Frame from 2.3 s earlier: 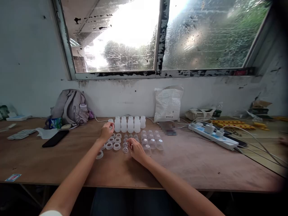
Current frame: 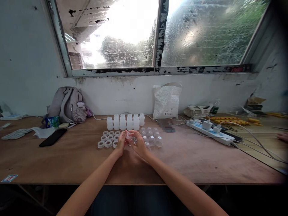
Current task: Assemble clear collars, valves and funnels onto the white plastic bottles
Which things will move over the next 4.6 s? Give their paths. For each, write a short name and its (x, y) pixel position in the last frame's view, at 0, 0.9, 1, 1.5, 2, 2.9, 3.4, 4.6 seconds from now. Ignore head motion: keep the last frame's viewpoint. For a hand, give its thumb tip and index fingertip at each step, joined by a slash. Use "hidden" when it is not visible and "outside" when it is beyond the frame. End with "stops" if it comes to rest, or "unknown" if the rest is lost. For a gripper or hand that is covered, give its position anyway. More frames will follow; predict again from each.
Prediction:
clear silicone nipple valve: (134, 140) (131, 137) (131, 137) (131, 135) (131, 135) (130, 135) (130, 136) (130, 138)
left hand: (127, 131)/(129, 133) (127, 130)/(132, 131) (128, 131)/(133, 130) (128, 132)/(128, 130) (130, 136)/(130, 133) stops
right hand: (130, 140)/(129, 133) (132, 135)/(132, 130) (133, 134)/(132, 129) (134, 132)/(132, 131) (133, 136)/(132, 132) stops

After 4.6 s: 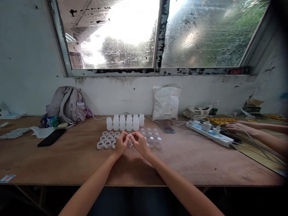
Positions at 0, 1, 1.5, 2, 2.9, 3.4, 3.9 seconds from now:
translucent screw collar: (130, 137) (131, 138) (132, 140) (129, 137) (128, 138) (135, 128) (134, 125)
clear silicone nipple valve: (130, 139) (131, 139) (132, 140) (129, 139) (130, 140) (138, 129) (137, 127)
left hand: (129, 137)/(129, 138) (131, 139)/(132, 138) (130, 141)/(131, 139) (128, 137)/(128, 135) (130, 136)/(127, 135) (117, 126)/(115, 124) (109, 122)/(107, 121)
right hand: (131, 136)/(130, 137) (133, 138)/(133, 138) (133, 138)/(134, 138) (131, 137)/(131, 136) (132, 132)/(132, 135) (141, 126)/(141, 129) (138, 127)/(139, 128)

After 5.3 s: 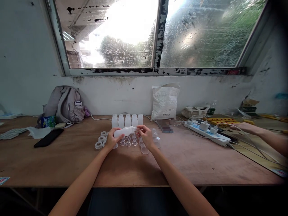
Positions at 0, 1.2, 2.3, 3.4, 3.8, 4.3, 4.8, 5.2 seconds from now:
translucent screw collar: (132, 130) (132, 133) (134, 132) (137, 126) (133, 127) (125, 122) (126, 126) (128, 128)
clear silicone nipple valve: (135, 129) (135, 132) (137, 131) hidden hidden (127, 119) (130, 125) (131, 128)
white plastic bottle: (122, 133) (123, 135) (125, 137) (132, 133) (127, 131) (118, 127) (119, 129) (121, 131)
clear dome cap: (144, 149) (144, 149) (144, 149) (144, 149) (144, 149) (142, 145) (137, 123) (135, 126)
left hand: (123, 134)/(121, 130) (124, 136)/(122, 131) (123, 131)/(127, 136) (137, 140)/(133, 134) (131, 135)/(126, 129) (124, 130)/(117, 126) (121, 132)/(117, 127) (122, 134)/(119, 129)
right hand: (137, 128)/(137, 128) (136, 128)/(139, 134) (138, 127)/(136, 128) (136, 121)/(135, 124) (134, 124)/(134, 124) (139, 143)/(138, 138) (139, 124)/(140, 120) (139, 126)/(138, 121)

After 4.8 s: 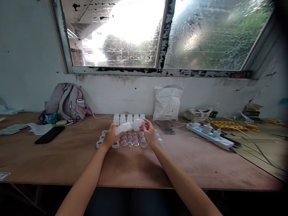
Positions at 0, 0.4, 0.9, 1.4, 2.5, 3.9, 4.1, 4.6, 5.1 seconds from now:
translucent screw collar: (129, 126) (130, 129) (130, 128) (133, 130) (132, 130) (141, 128) (140, 129) (141, 130) (123, 123)
clear silicone nipple valve: (132, 125) (134, 128) (134, 127) (136, 129) (136, 129) (144, 126) hidden hidden hidden
white plastic bottle: (122, 129) (123, 131) (123, 131) (124, 132) (125, 132) (132, 130) (130, 132) (133, 135) (120, 128)
clear dome cap: (140, 123) (138, 126) (136, 127) (137, 129) (137, 129) (144, 126) (143, 126) (143, 129) (124, 121)
left hand: (123, 132)/(119, 127) (124, 134)/(121, 128) (124, 134)/(120, 128) (124, 135)/(121, 129) (125, 135)/(122, 129) (133, 136)/(131, 126) (132, 138)/(130, 127) (133, 137)/(131, 130) unknown
right hand: (142, 124)/(143, 120) (141, 126)/(141, 121) (138, 130)/(140, 125) (138, 130)/(139, 128) (137, 131)/(137, 125) (140, 120)/(140, 126) (138, 123)/(135, 126) (136, 127)/(135, 132) (137, 122)/(135, 124)

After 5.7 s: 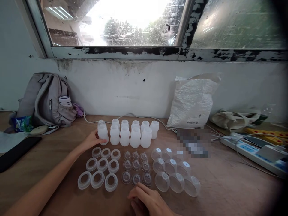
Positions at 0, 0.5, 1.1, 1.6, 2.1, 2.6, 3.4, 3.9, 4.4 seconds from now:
translucent screw collar: (111, 182) (111, 182) (111, 182) (113, 166) (119, 183) (123, 188) (131, 207) (131, 211) (132, 199)
clear silicone nipple valve: (127, 178) (127, 178) (127, 178) (127, 176) hidden hidden (131, 208) (131, 208) (132, 196)
left hand: (107, 140)/(105, 134) (109, 141)/(105, 133) (108, 189)/(110, 181) (113, 176)/(114, 171) (121, 189)/(119, 176) (123, 188)/(126, 186) (132, 201)/(133, 199) (133, 196)/(129, 202) (134, 201)/(133, 192)
right hand: (135, 203)/(129, 202) (136, 210)/(129, 212) (138, 212)/(129, 209) (132, 206)/(123, 180) (141, 213)/(128, 210) (141, 204)/(131, 199) (131, 203)/(129, 198) (131, 201)/(131, 204) (134, 204)/(132, 194)

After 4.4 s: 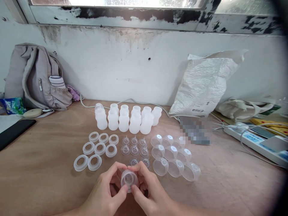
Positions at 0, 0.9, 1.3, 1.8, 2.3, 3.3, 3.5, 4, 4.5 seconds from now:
clear silicone nipple valve: (129, 179) (128, 186) (127, 183) hidden hidden (132, 181) (132, 182) (131, 186) (134, 191)
left hand: (131, 185)/(130, 176) (124, 187)/(127, 180) (129, 181)/(126, 176) unknown

